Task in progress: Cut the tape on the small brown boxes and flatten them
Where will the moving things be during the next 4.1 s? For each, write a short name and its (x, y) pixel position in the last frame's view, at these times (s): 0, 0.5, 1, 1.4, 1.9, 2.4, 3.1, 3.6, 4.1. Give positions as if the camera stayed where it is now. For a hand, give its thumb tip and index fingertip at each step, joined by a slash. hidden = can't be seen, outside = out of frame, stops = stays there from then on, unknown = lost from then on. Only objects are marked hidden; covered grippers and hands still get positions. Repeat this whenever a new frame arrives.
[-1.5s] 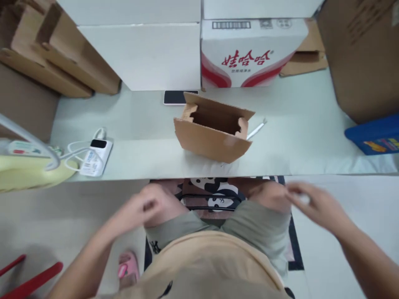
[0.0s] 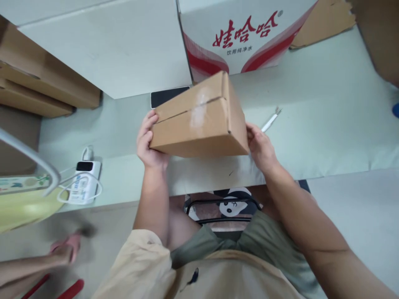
small brown cardboard box: (198, 119) (201, 106) (229, 124) (220, 131) stops
white utility knife: (270, 121) (270, 121) (270, 121) (267, 126) (314, 124) (277, 183) (270, 186) (265, 188) (310, 170)
left hand: (149, 132)/(156, 119) (169, 128)/(191, 127) (205, 149)/(201, 126) (206, 162)/(220, 141) (212, 164)/(226, 141) (219, 168)/(228, 142) (221, 165)/(227, 141) (221, 164)/(228, 143) (216, 168)/(222, 143)
right hand: (255, 133)/(238, 122) (233, 146)/(242, 108) (237, 147)/(236, 118) (259, 129)/(259, 122) (292, 131)/(310, 122) (266, 187)/(261, 181) unknown

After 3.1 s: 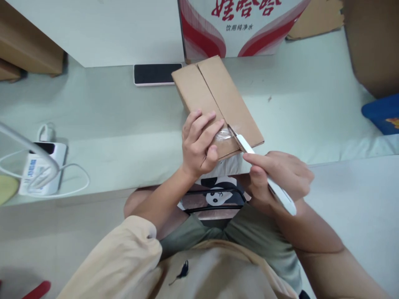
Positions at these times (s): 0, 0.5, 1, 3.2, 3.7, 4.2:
small brown cardboard box: (216, 108) (219, 109) (217, 109) (232, 98) (215, 131) (204, 101)
white utility knife: (269, 166) (264, 169) (305, 151) hidden (271, 98) (271, 98)
left hand: (215, 147)/(222, 124) (215, 147)/(223, 125) (210, 151)/(216, 125) (179, 123)/(180, 128) unknown

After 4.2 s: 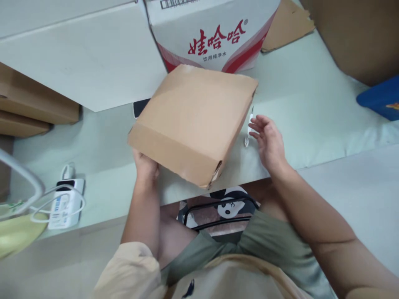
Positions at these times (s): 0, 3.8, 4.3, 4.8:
white utility knife: (249, 127) (218, 135) (106, 120) outside
left hand: (154, 137)/(156, 132) (103, 162)/(107, 149) outside outside
right hand: (266, 125)/(254, 117) (215, 142)/(213, 138) unknown

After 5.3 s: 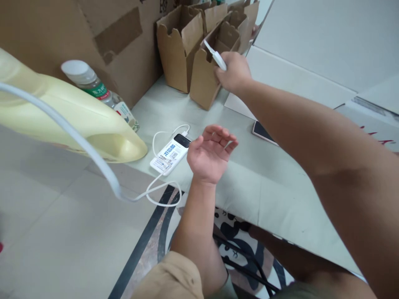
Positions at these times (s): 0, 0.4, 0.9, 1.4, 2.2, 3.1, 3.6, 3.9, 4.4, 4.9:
white utility knife: (216, 56) (353, 160) outside outside outside outside outside (367, 216) outside outside
small brown cardboard box: (210, 71) (264, 138) (318, 193) (302, 180) (317, 190) (306, 185) (303, 182) (291, 161) (306, 164) (309, 177)
left hand: (202, 132)/(214, 131) (218, 135)/(216, 129) (319, 176)/(322, 163) (325, 177)/(317, 162) (345, 179)/(319, 170) (337, 180)/(319, 168) (335, 218)/(345, 186) (305, 191)/(329, 157) (310, 161)/(296, 166) (302, 177)/(297, 179)
right hand: (220, 73)/(220, 73) (306, 139)/(307, 145) (376, 207)/(367, 194) outside/(375, 205) outside/(393, 203) (389, 223)/(366, 202) (396, 221)/(378, 199) (360, 203)/(340, 186) outside (392, 227)/(378, 207)

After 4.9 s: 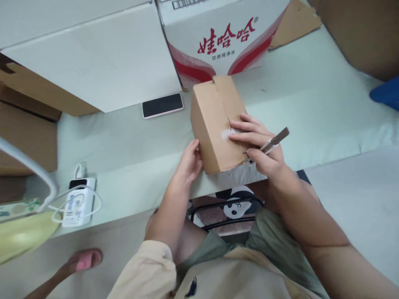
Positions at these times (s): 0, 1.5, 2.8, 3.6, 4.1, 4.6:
white utility knife: (269, 145) (287, 171) (273, 179) (246, 135) hidden hidden
small brown cardboard box: (219, 125) (208, 127) (211, 129) (197, 125) (215, 122) (217, 120)
left hand: (200, 137)/(205, 138) (207, 160)/(213, 137) (212, 157)/(216, 141) (177, 155)/(182, 139) (180, 148)/(177, 130) (196, 156)/(181, 136)
right hand: (245, 151)/(229, 138) (247, 153)/(239, 149) (237, 155)/(231, 161) (251, 137)/(244, 126) (243, 151)/(242, 129) (235, 150)/(243, 140)

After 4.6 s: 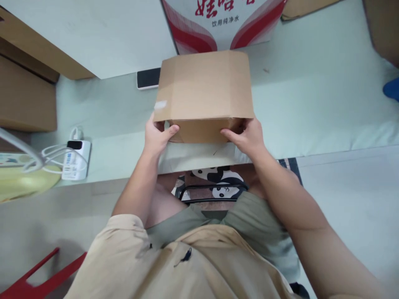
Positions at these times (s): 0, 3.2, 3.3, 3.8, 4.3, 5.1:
white utility knife: hidden (231, 119) (231, 119) (219, 121) (57, 80) (109, 80)
small brown cardboard box: (204, 96) outside (285, 2) (285, 2) (285, 2) hidden
small brown cardboard box: (50, 51) (50, 51) (50, 51) (50, 51) (50, 51) (134, 92)
left hand: (177, 130)/(167, 110) (139, 103)/(150, 106) (135, 102)/(146, 106) (111, 113)/(117, 115) (80, 133)/(76, 135) (54, 134)/(39, 132)
right hand: (218, 131)/(229, 122) outside/(374, 18) (317, 35)/(320, 43) (221, 129)/(223, 114) (71, 97)/(82, 101) (118, 94)/(130, 91)

